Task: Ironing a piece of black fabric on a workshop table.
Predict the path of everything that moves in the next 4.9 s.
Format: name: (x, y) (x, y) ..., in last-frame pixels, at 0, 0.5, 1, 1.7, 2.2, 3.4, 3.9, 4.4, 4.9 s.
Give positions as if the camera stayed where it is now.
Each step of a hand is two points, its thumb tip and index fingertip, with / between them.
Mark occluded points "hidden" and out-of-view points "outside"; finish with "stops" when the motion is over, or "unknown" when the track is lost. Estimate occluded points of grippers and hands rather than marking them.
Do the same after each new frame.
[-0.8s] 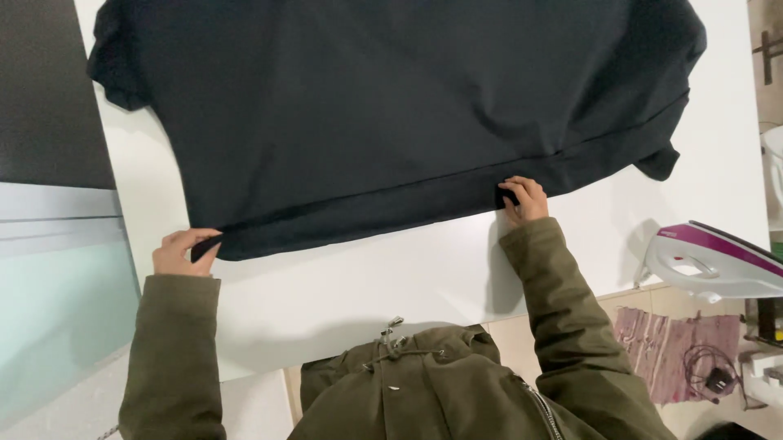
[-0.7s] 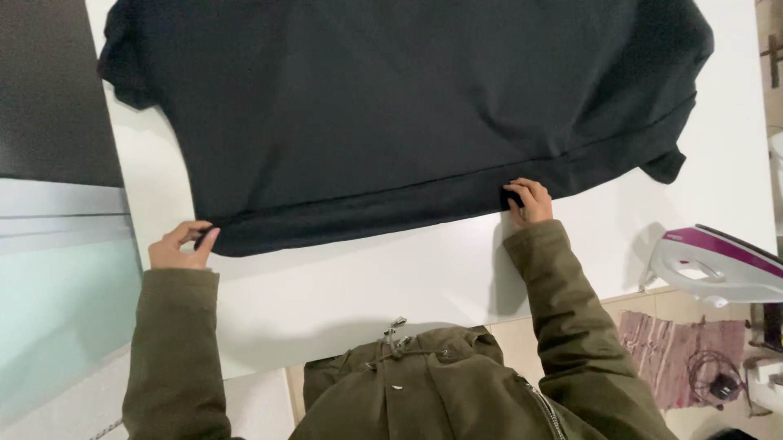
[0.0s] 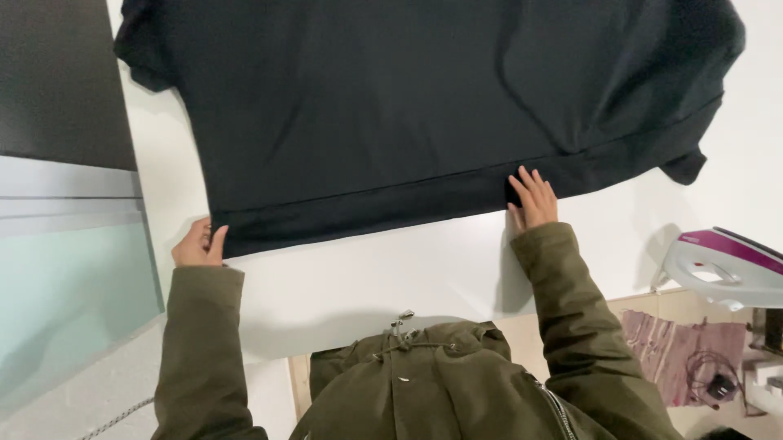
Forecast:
black fabric garment: (414, 104) (393, 98) (395, 103) (399, 102) (406, 104) (406, 104) (406, 104) (406, 104) (413, 109)
white and magenta steam iron: (730, 268) (730, 268) (730, 268) (730, 268) (730, 268) (512, 208) (494, 202) (477, 206) (468, 206)
left hand: (225, 230)/(215, 219) (420, 253)/(422, 213) (427, 256)/(423, 218) (429, 235)/(433, 216) (424, 225)/(434, 212) (406, 220)/(411, 202) (406, 248)/(410, 222) (364, 243)/(375, 217) (356, 221)/(348, 192)
right hand: (517, 202)/(516, 179) (510, 209)/(521, 176) (453, 232)/(462, 195) (440, 249)/(447, 211) (670, 300)/(702, 313) (500, 237)/(508, 202) (485, 229)/(493, 197) (470, 239)/(475, 206) (461, 233)/(470, 201)

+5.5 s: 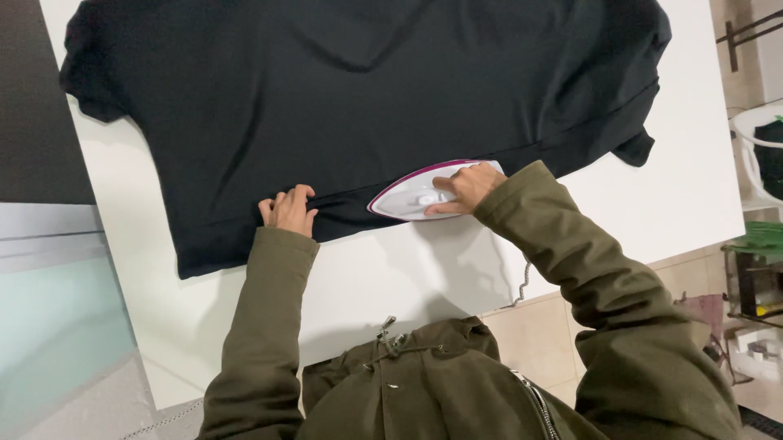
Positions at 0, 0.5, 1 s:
left hand: (315, 214)/(311, 200) (330, 229)/(338, 210) (344, 252)/(356, 231)

